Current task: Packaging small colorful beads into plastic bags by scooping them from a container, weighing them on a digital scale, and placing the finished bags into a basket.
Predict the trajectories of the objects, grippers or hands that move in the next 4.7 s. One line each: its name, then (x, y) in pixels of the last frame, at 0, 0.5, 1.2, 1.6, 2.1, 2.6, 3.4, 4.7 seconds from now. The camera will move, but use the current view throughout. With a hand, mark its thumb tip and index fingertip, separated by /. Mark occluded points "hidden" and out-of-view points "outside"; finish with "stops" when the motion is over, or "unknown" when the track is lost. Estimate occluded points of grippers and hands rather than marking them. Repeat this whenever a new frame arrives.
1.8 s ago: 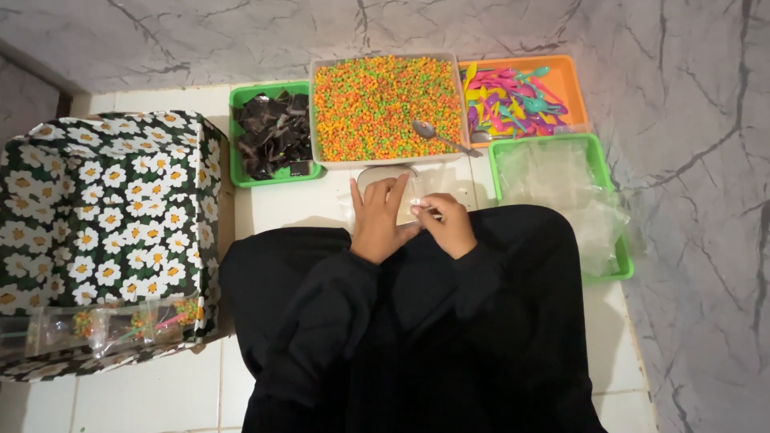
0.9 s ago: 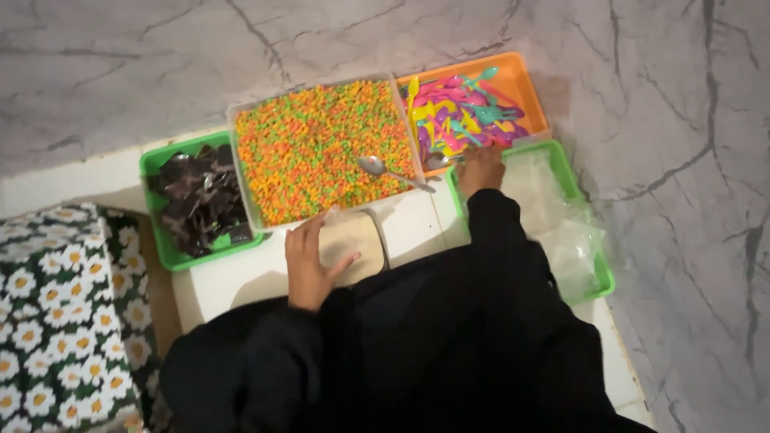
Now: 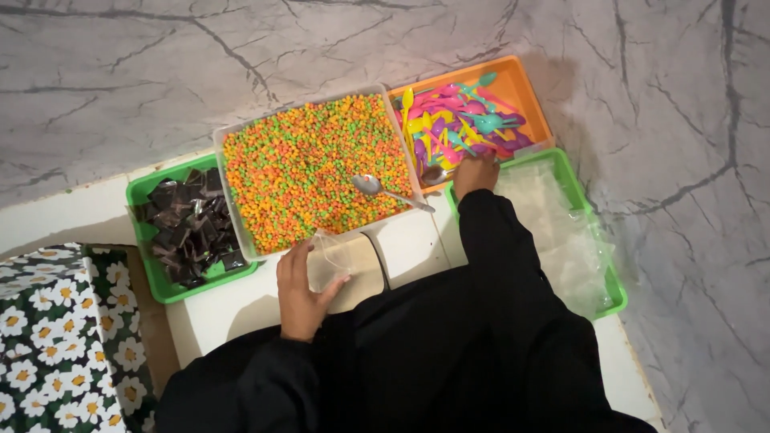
clear plastic zip bag: (328, 259) (329, 258) (323, 264) (312, 274) (296, 265) (299, 256) (320, 213) (271, 231)
small pink plastic spoon: hidden hidden (372, 247) (313, 287) (298, 283) (298, 279) (321, 219) (280, 238)
metal spoon: (386, 191) (386, 191) (386, 191) (386, 191) (400, 178) (390, 171) (402, 163) (410, 186)
left hand: (350, 280)/(312, 240) (355, 276)/(315, 237) (352, 284)/(320, 243) (339, 289)/(297, 251) (324, 273)/(275, 247) (325, 267)/(279, 240) (337, 228)/(309, 204) (300, 238)/(251, 218)
right hand: (460, 164)/(468, 162) (466, 162)/(469, 164) (403, 241)/(396, 245) (390, 232)/(379, 223) (434, 190)/(448, 186) (414, 165)/(413, 166) (440, 164)/(436, 158) (424, 185)/(424, 184)

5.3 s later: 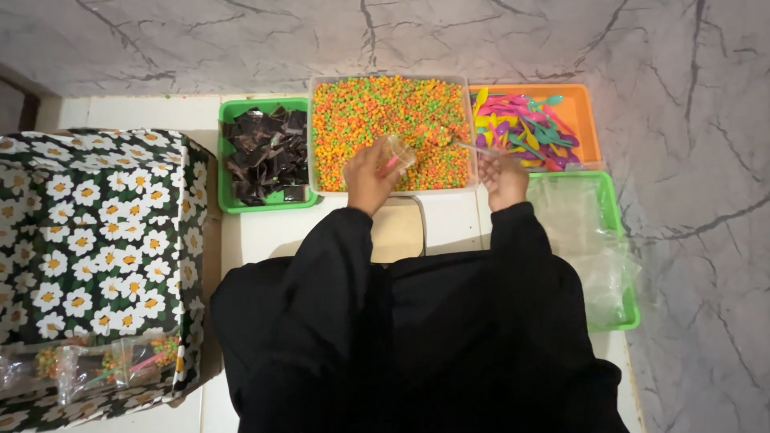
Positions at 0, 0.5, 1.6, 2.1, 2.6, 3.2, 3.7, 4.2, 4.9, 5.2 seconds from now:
clear plastic zip bag: (393, 158) (414, 147) (382, 156) (395, 155) (369, 153) (360, 147) (337, 163) (368, 167) (405, 154) (409, 151)
small pink plastic spoon: (390, 165) hidden (378, 161) (389, 153) (370, 153) (365, 156) (343, 170) (362, 179) hidden hidden
metal spoon: (464, 146) (460, 139) (456, 162) (436, 155) (443, 170) (442, 169) (447, 167) (439, 164) (455, 146) (451, 146)
left hand: (403, 173)/(388, 138) (423, 165)/(408, 126) (394, 175)/(368, 140) (405, 180)/(382, 141) (374, 167)/(355, 139) (379, 166)/(341, 130) (356, 179)/(321, 145) (383, 186)/(356, 152) (410, 173)/(393, 139) (419, 172)/(395, 134)
right hand: (505, 149)/(498, 155) (503, 139)/(495, 133) (485, 175)/(479, 170) (466, 162)/(461, 155) (473, 183)/(476, 175) (474, 189)/(476, 191) (490, 171)/(488, 174) (469, 174)/(471, 174) (508, 150)/(502, 158) (496, 153)/(489, 161)

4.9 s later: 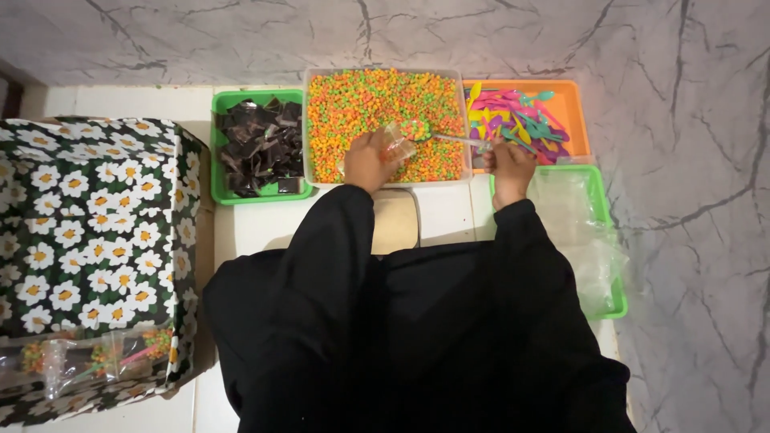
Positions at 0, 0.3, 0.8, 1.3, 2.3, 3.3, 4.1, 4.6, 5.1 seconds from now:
clear plastic zip bag: (396, 146) (400, 143) (374, 138) (400, 162) (390, 204) (378, 211) (378, 211) (377, 208) (275, 182)
small pink plastic spoon: hidden hidden hidden (402, 163) (389, 209) (377, 207) (377, 207) (377, 207) (276, 182)
metal spoon: (445, 137) (441, 137) (441, 156) (435, 158) (423, 161) stops
left hand: (400, 165)/(383, 130) (409, 163)/(385, 126) (393, 155)/(353, 117) (423, 197)/(394, 139) (375, 259)/(362, 235) (385, 288)/(370, 285) (330, 268)/(315, 248) (276, 224)/(261, 208) (289, 219)/(230, 167)
right hand: (498, 141)/(491, 148) (486, 143)/(478, 151) (476, 170)/(473, 174) (423, 166)/(431, 139) (422, 205)/(426, 198) (396, 269)/(408, 268) (416, 223)/(429, 218) (406, 216)/(410, 207) (307, 190)/(306, 179)

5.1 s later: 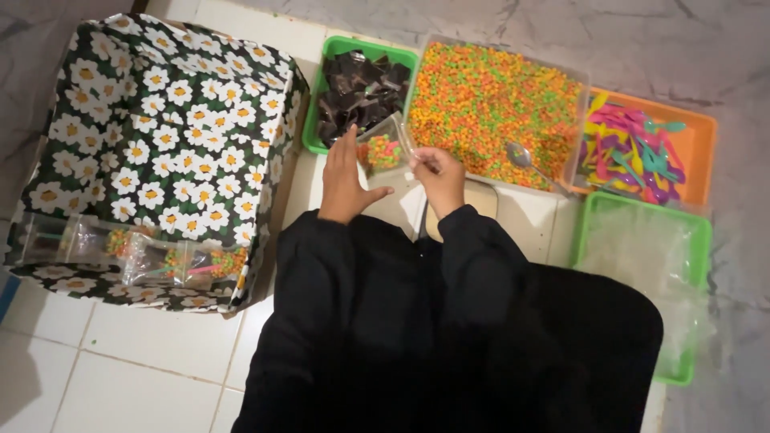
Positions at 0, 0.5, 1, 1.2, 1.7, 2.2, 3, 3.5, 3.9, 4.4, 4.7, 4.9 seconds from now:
clear plastic zip bag: (386, 149) (338, 139) (329, 135) (327, 134) (330, 132) (353, 136) (417, 205) (458, 235) (481, 288) (496, 298) (497, 302) (495, 296)
small pink plastic spoon: (387, 149) (336, 143) (327, 136) (325, 135) (330, 133) hidden hidden hidden hidden hidden hidden hidden
small dark brown sachet: hidden hidden hidden hidden (372, 126) (400, 113) (423, 197) (452, 231) (486, 269) (501, 278) (500, 283) (498, 276)
left hand: (392, 192)/(353, 124) (352, 166)/(318, 139) (350, 155)/(303, 130) (349, 154)/(301, 129) (353, 151)/(305, 126) (357, 162)/(336, 119) (425, 226)/(416, 175) (473, 263)/(450, 201) (490, 252)/(489, 241) (507, 271)/(510, 261) (512, 269)/(512, 262) (511, 262)/(510, 259)
right hand: (413, 165)/(416, 154) (393, 138)/(392, 138) (366, 167)/(375, 165) (362, 173)/(374, 168) (369, 138)/(376, 118) (404, 123)/(408, 119) (436, 202)/(425, 191) (467, 233)/(476, 204) (510, 269)/(526, 232) (516, 265)/(530, 248) (511, 264)/(517, 257) (512, 259)/(516, 252)

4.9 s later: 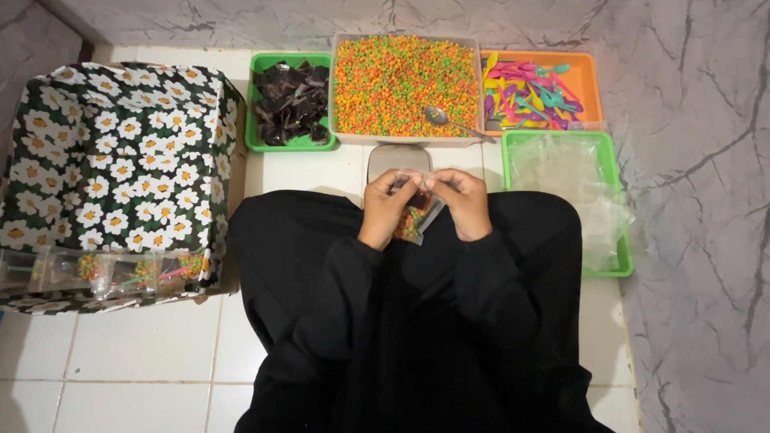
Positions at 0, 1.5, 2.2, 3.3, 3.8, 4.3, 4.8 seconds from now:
clear plastic zip bag: (414, 209) (222, 161) (168, 268) (182, 273) stops
small dark brown sachet: (417, 198) (226, 160) hidden hidden hidden hidden hidden
clear plastic zip bag: hidden hidden hidden hidden hidden (602, 236) (620, 213)
left hand: (421, 181)/(420, 178) (209, 151)/(204, 148) (142, 261)/(126, 250) (250, 190)/(231, 165) (328, 198)/(320, 188) (333, 198)/(321, 188) (329, 204)/(319, 195)
right hand: (425, 182)/(428, 177) (424, 170)/(426, 164) (412, 188)/(412, 181) (418, 188)/(420, 182) (595, 192)/(605, 181) (591, 252)/(613, 260) (628, 226)/(633, 226)

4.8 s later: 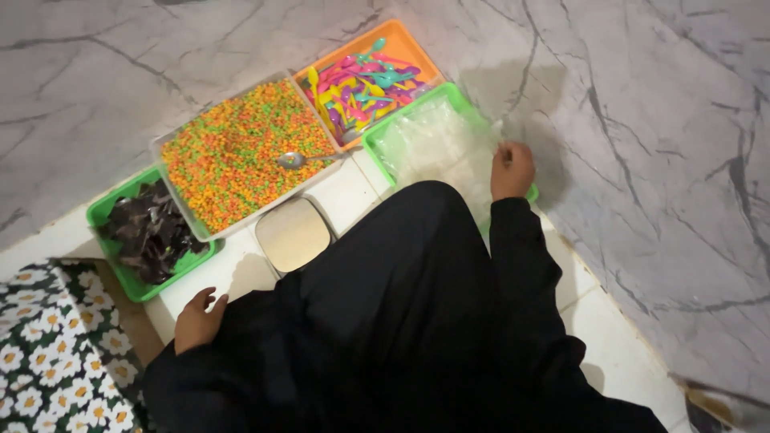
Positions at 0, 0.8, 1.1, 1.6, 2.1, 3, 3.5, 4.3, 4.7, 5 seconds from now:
clear plastic zip bag: (486, 142) (253, 234) (246, 234) (272, 244) (279, 247) (250, 213) (241, 206) (252, 212) (262, 231) (256, 238)
small teal plastic spoon: hidden hidden hidden hidden hidden hidden hidden (303, 167) (261, 237) (257, 252)
left hand: (225, 295)/(214, 291) (220, 258)/(204, 245) (220, 259)/(209, 253) (241, 264)/(235, 259) (256, 260)/(250, 258) (284, 225)/(228, 192) (269, 214)/(231, 184) (276, 220)/(239, 194) (293, 248)/(248, 214) (282, 252)/(232, 219)
right hand: (499, 150)/(502, 148) (286, 223)/(288, 196) (294, 228)/(295, 210) (300, 215)/(302, 221) (287, 229)/(293, 229) (376, 120)/(377, 115) (350, 123)/(364, 116) (334, 153)/(330, 150) (278, 228)/(266, 224) (292, 213)/(279, 208)

